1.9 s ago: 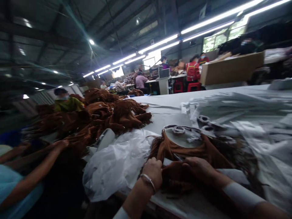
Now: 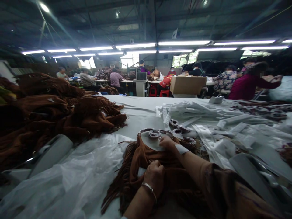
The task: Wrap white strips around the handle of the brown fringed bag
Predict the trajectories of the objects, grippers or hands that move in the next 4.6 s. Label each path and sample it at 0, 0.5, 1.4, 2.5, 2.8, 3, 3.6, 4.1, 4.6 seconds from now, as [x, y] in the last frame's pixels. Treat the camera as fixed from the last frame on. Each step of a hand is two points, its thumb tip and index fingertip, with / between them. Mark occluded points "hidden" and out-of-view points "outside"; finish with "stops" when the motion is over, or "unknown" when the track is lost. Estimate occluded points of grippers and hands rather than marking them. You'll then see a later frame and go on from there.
brown fringed bag: [155, 165] [161, 171] [164, 170] [165, 171] [165, 172] [165, 171] [162, 169] stops
left hand: [162, 170]/[163, 174] [163, 169]/[164, 174] [164, 172]/[169, 170] [172, 189]/[168, 175] [172, 189]/[168, 175] [172, 188]/[168, 175] [168, 182]/[169, 174] [165, 184]/[172, 175] [168, 180]/[167, 177]
right hand: [156, 141]/[159, 142] [161, 144]/[157, 136] [174, 180]/[173, 185] outside outside outside [166, 167]/[166, 170] [166, 166]/[167, 168] [170, 169]/[169, 167]

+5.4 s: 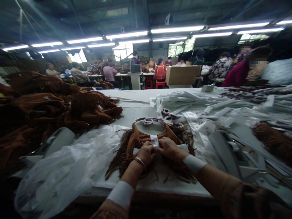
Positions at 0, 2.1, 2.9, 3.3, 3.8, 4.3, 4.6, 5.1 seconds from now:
left hand: [155, 155]/[156, 153] [158, 161]/[159, 148] [158, 161]/[159, 148] [157, 158]/[159, 150] [155, 160]/[157, 147] unknown
right hand: [159, 148]/[159, 146] [175, 193]/[171, 185] [170, 183]/[169, 184] [158, 162]/[156, 165] [157, 146]/[157, 149] [158, 153]/[157, 150] [157, 151]/[156, 151] [157, 146]/[156, 148]

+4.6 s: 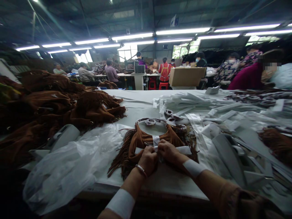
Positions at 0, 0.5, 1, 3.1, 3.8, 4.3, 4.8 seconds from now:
brown fringed bag: [154, 149] [154, 149] [154, 149] [152, 143] [154, 143] [153, 145] [154, 150]
left hand: [158, 156]/[158, 159] [155, 160]/[159, 153] [159, 156]/[157, 155] [161, 154]/[159, 151] [160, 154]/[159, 150] [160, 154]/[160, 151] [158, 156]/[159, 153]

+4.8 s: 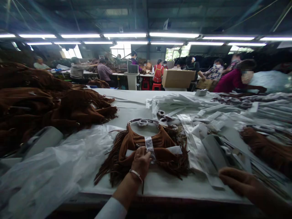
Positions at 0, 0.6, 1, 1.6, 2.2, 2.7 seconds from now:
white wrapping strip: [150, 147] [148, 149] [150, 154] [150, 151] [149, 148] [151, 147]
right hand: [210, 174]/[212, 175] [149, 148]/[149, 148] [144, 147]/[145, 147] [148, 144]/[147, 140] [153, 164]/[149, 161] [153, 161]/[152, 158]

